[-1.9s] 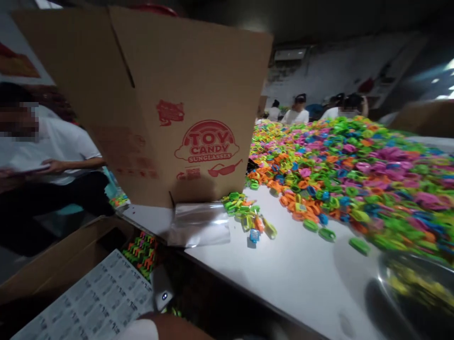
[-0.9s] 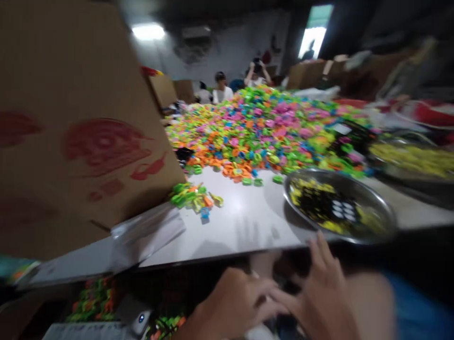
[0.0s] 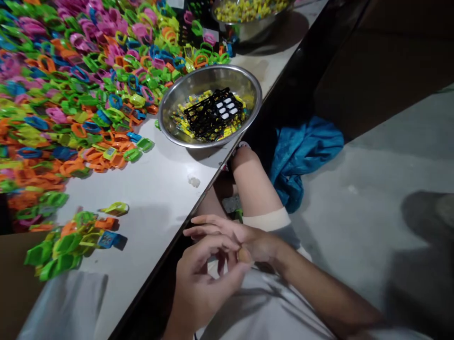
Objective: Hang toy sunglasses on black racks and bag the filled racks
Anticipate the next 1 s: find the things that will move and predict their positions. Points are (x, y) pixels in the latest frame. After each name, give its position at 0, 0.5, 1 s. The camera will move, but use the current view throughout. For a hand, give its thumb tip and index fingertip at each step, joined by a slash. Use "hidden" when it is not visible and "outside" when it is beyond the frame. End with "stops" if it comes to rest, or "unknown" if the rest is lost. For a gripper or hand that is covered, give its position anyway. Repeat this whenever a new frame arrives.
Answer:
left hand: (242, 256)/(239, 251) (256, 263)/(252, 255) (259, 280)/(270, 254)
right hand: (232, 259)/(194, 224) (275, 255)/(191, 231) (301, 223)/(196, 218)

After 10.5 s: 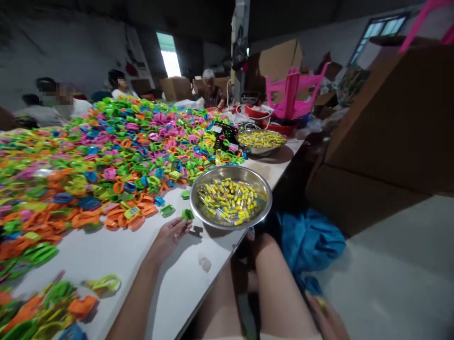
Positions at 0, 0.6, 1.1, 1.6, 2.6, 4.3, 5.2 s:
green toy watch: (187, 215) (171, 211) (164, 210) (167, 205) (168, 214) (168, 216) (163, 219)
candy tube with yellow cap: (321, 304) (228, 281) (176, 229) (189, 220) (275, 318) hidden (172, 226)
left hand: (190, 220)/(187, 220) (174, 217)/(175, 215) (169, 214)/(170, 215) (172, 211)/(174, 213) (177, 215)/(171, 212) (177, 219)/(170, 220) (170, 235)/(171, 232)
right hand: (305, 279)/(306, 291) (226, 279)/(220, 271) (176, 233)/(177, 240) (186, 223)/(187, 228) (265, 312)/(272, 322) unknown

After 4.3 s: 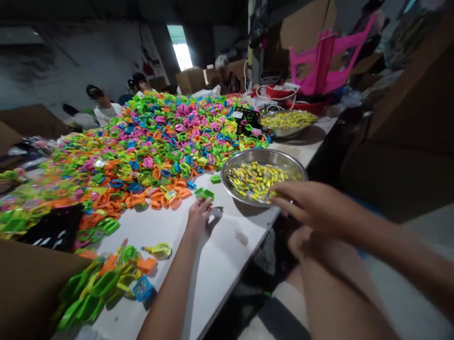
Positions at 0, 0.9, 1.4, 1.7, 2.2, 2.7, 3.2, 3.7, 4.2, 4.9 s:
green toy watch: (204, 195) (214, 205) (217, 205) (218, 202) (207, 232) (213, 235) stops
green toy watch: (199, 193) (199, 193) (199, 193) (199, 193) (198, 194) (213, 195) (208, 195) (212, 196) (215, 198) (203, 228)
candy tube with yellow cap: hidden (225, 211) (232, 211) (233, 210) (222, 235) (230, 237) stops
candy tube with yellow cap: hidden hidden hidden hidden hidden (246, 191) (232, 202) (228, 202) (229, 202) (218, 224)
left hand: (212, 198)/(205, 199) (210, 210)/(209, 209) (214, 209)/(212, 210) (215, 207)/(214, 206) (201, 202)/(203, 194) (212, 197)/(214, 197) (209, 198)/(209, 199) (211, 201)/(212, 199) (213, 203)/(214, 201) (181, 201)/(179, 198)

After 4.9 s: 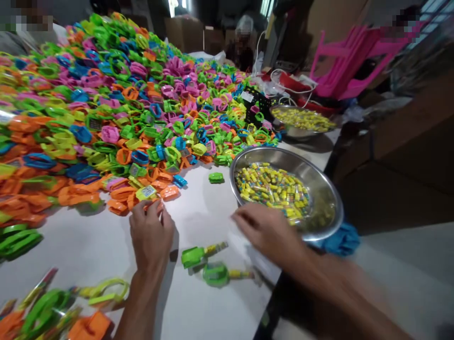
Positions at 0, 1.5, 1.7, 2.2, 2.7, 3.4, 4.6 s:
orange toy watch: (151, 205) (209, 216) (213, 222) (214, 220) (198, 241) (192, 239) (192, 239)
orange toy watch: hidden (110, 206) (110, 206) (110, 206) (110, 206) (107, 217) (280, 218)
candy tube with yellow cap: hidden (225, 223) (227, 226) (226, 224) (208, 238) (212, 242) (212, 242)
candy tube with yellow cap: hidden hidden hidden hidden hidden (260, 204) (326, 246)
left hand: (163, 209)/(160, 201) (202, 225)/(198, 222) (203, 231)/(200, 226) (197, 230)/(198, 225) (161, 204)/(175, 216) (129, 212)/(122, 205) (269, 230)/(253, 229)
right hand: (236, 218)/(234, 221) (215, 220)/(216, 242) (216, 222)/(215, 243) (214, 225)/(216, 240) (198, 240)/(203, 245) (269, 212)/(266, 215) (334, 259)/(296, 250)

